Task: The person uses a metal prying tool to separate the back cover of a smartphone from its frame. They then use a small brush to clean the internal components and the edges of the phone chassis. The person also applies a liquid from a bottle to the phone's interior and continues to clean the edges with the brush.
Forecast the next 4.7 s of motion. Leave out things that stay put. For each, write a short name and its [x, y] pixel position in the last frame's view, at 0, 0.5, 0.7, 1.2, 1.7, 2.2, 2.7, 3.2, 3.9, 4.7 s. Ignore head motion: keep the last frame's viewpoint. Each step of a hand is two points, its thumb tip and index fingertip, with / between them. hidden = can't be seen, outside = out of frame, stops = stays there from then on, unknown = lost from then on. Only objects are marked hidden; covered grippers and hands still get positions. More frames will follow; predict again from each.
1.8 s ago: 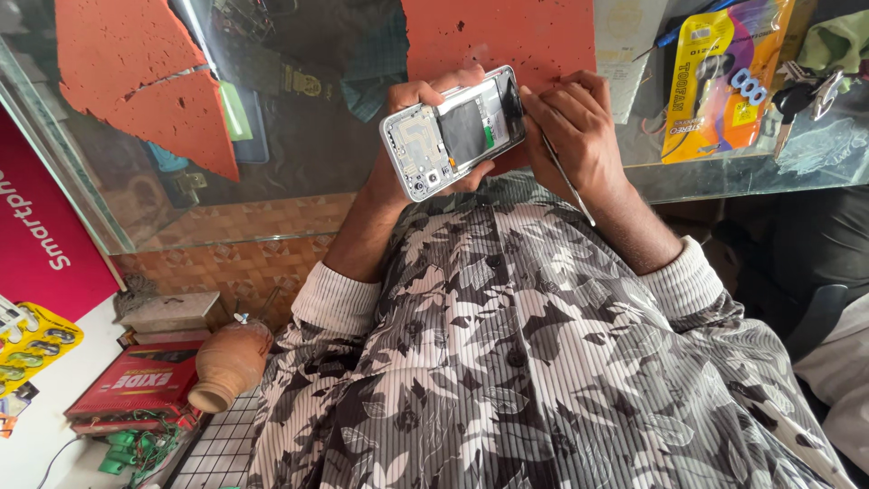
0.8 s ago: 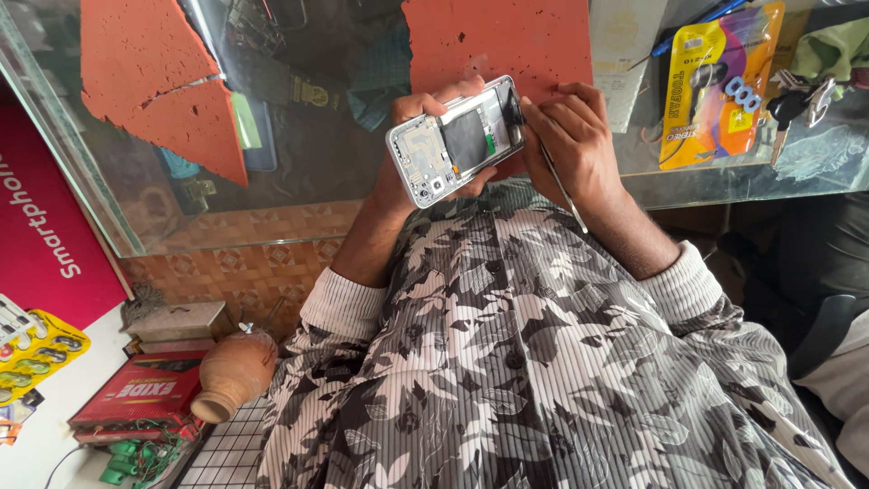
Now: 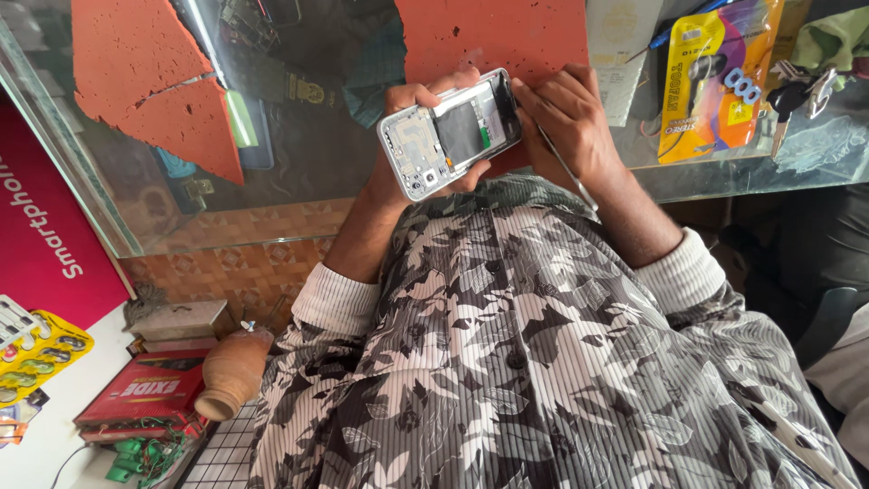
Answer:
opened smartphone with exposed internals: [451, 134] [436, 116] [453, 133] [462, 120] stops
thin metal prying tool: [554, 149] [588, 138] [580, 166] [582, 197] [574, 208] [574, 216] [571, 219] [558, 207] [537, 174] [502, 121]
left hand: [486, 168]/[436, 106] [455, 136]/[416, 72] [471, 164]/[431, 75] [460, 103]/[415, 57] [460, 101]/[411, 52] [458, 101]/[410, 57] [457, 101]/[411, 61] [458, 99]/[411, 61] [460, 98]/[418, 69] [460, 97]/[421, 75]
right hand: [524, 111]/[515, 82] [557, 102]/[548, 80] [548, 140]/[541, 115] [556, 173]/[544, 154] [555, 184]/[536, 161] [551, 186]/[544, 165] [554, 192]/[544, 168] [539, 185]/[528, 152] [517, 146]/[508, 121] [481, 95]/[483, 101]

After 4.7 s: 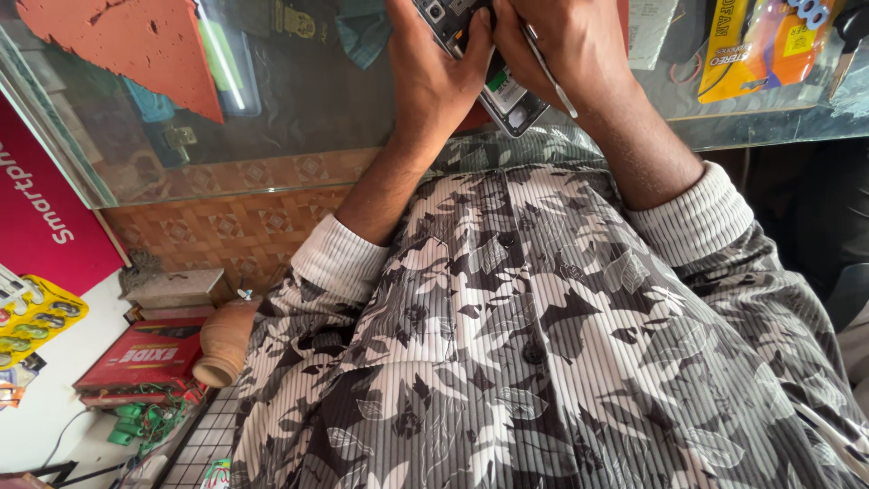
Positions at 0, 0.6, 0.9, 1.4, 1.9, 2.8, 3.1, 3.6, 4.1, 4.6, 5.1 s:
opened smartphone with exposed internals: [479, 37] [486, 29] [488, 34] [488, 33] [491, 31] [496, 70] stops
thin metal prying tool: [532, 45] [591, 118] [603, 153] [622, 174] [606, 159] [628, 141] [620, 123] [620, 127] [618, 126] [610, 126] [618, 129]
left hand: [484, 14]/outside [484, 3]/outside [488, 5]/outside [488, 10]/outside [493, 18]/outside [504, 96]/[476, 27] stops
right hand: [510, 9]/[511, 18] [574, 91]/[557, 61] [588, 126]/[573, 101] [605, 136]/[591, 114] [596, 124]/[585, 96] [601, 92]/[598, 72] [593, 71]/[589, 49] [593, 70]/[588, 52] [593, 71]/[587, 54] [585, 68]/[581, 49] [591, 74]/[586, 62]

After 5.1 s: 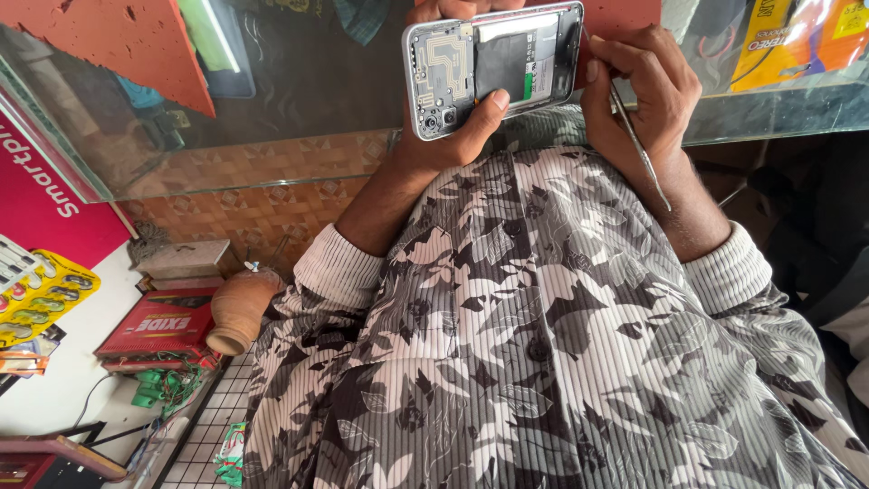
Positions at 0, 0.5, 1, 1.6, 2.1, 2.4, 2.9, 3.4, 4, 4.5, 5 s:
thin metal prying tool: [629, 124] [626, 119] [609, 120] [602, 111] [619, 121] [611, 119] [611, 100] [620, 87] [592, 64] [609, 67] [640, 50]
left hand: [501, 93]/[471, 20] [500, 96]/[473, 22] [501, 99]/[472, 27] [502, 98]/[466, 24] [500, 101]/[466, 28] [501, 104]/[467, 30] [490, 95]/[475, 47] [491, 98]/[460, 30] [493, 101]/[464, 18] stops
right hand: [601, 61]/[596, 49] [597, 49]/[590, 40] [592, 50]/[587, 36] [588, 48]/[586, 23] [592, 51]/[586, 37] [590, 50]/[589, 40] [587, 36]/[581, 22] [592, 13]/[586, 4] [583, 1]/[601, 12] [589, 13]/[596, 9] outside

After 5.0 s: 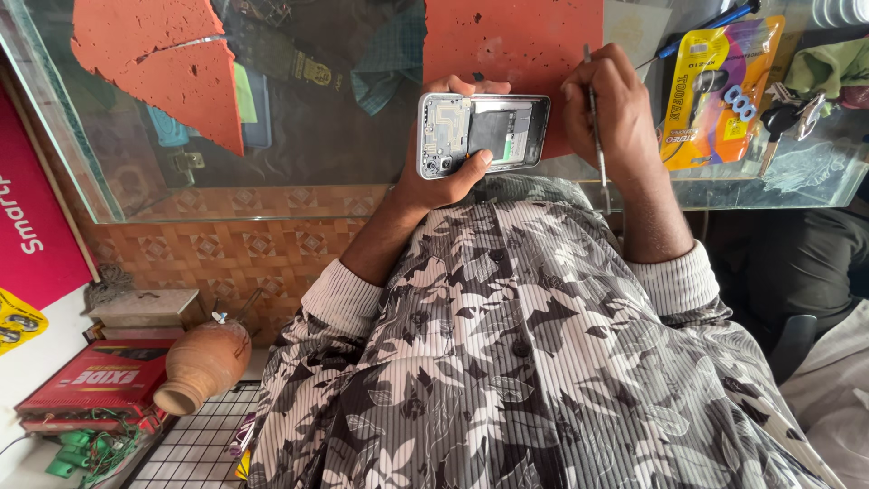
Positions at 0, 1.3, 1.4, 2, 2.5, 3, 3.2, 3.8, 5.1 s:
opened smartphone with exposed internals: [482, 133] [479, 98] [480, 98] [490, 71] [493, 68] [493, 65] [494, 67] [493, 68] [492, 84]
thin metal prying tool: [597, 129] [607, 137] [611, 140] [585, 180] [582, 191] [573, 178] [567, 173] [563, 180] [555, 146]
left hand: [488, 153]/[470, 92] [454, 112]/[452, 78] [453, 111]/[455, 88] [498, 79]/[487, 95] [497, 75]/[477, 62] [497, 75]/[443, 2] [496, 77]/[447, 9] [497, 75]/[450, 9] [500, 69]/[463, 48]
right hand: [577, 86]/[582, 89] [597, 122]/[597, 97] [598, 119]/[597, 96] [577, 176]/[576, 128] [563, 187]/[560, 133] [557, 178]/[555, 123] [558, 165]/[549, 108] [557, 171]/[550, 120] [547, 133]/[535, 82]

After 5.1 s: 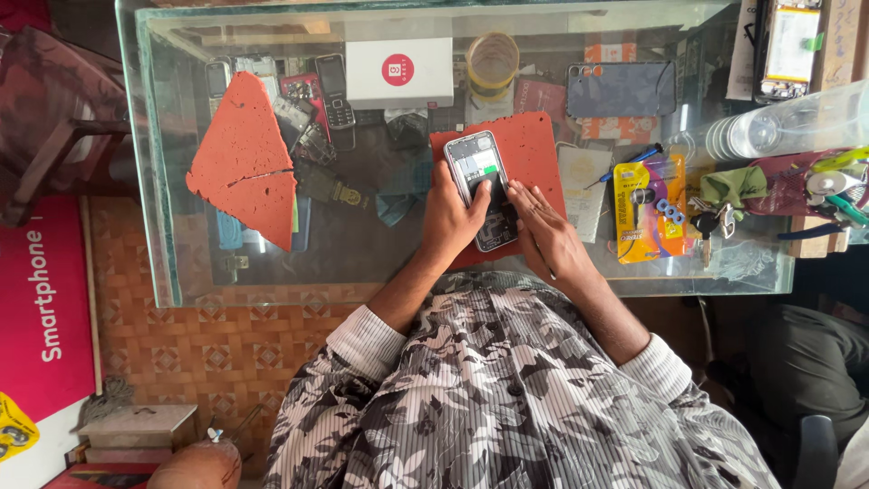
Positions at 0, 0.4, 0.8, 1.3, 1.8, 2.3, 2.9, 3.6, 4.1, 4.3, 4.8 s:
thin metal prying tool: [532, 234] [529, 237] [531, 239] [521, 231] [527, 229] [522, 227] [507, 190] [518, 203] [520, 193] [523, 200] [526, 217]
left hand: [488, 181]/[461, 168] [486, 179]/[461, 165] [487, 180]/[461, 164] [489, 181]/[462, 160] [491, 172]/[464, 153] [489, 174]/[465, 158] [486, 179]/[463, 157] [490, 180]/[466, 157] [489, 184]/[471, 161] [491, 188]/[473, 162] [495, 203]/[480, 169]
right hand: [526, 225]/[513, 189] [524, 228]/[515, 191] [525, 228]/[516, 192] [517, 226]/[513, 187] [523, 219]/[516, 186] [518, 218]/[512, 183] [502, 188]/[497, 151] [512, 202]/[504, 158] [511, 193]/[505, 151] [516, 194]/[508, 158] [518, 207]/[514, 174]

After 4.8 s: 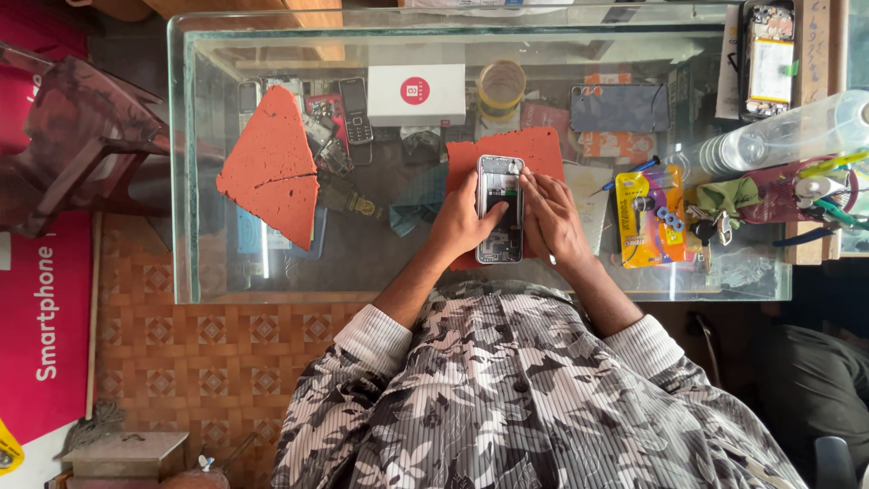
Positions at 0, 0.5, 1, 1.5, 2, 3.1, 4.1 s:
opened smartphone with exposed internals: [500, 208] [502, 208] [501, 209] [504, 208] [502, 208] [498, 210] [468, 202]
thin metal prying tool: [536, 216] [520, 215] [527, 217] [538, 215] [556, 209] [561, 291] [554, 244]
left hand: [506, 205]/[492, 173] [508, 207]/[492, 171] [509, 206]/[493, 174] [510, 206]/[494, 177] [508, 203]/[493, 178] [503, 204]/[486, 180] [480, 218]/[444, 181]
right hand: [529, 207]/[524, 175] [509, 213]/[501, 174] [522, 212]/[511, 176] [534, 208]/[522, 176] [551, 205]/[538, 181] [556, 283]/[534, 268] [547, 248]/[541, 217]

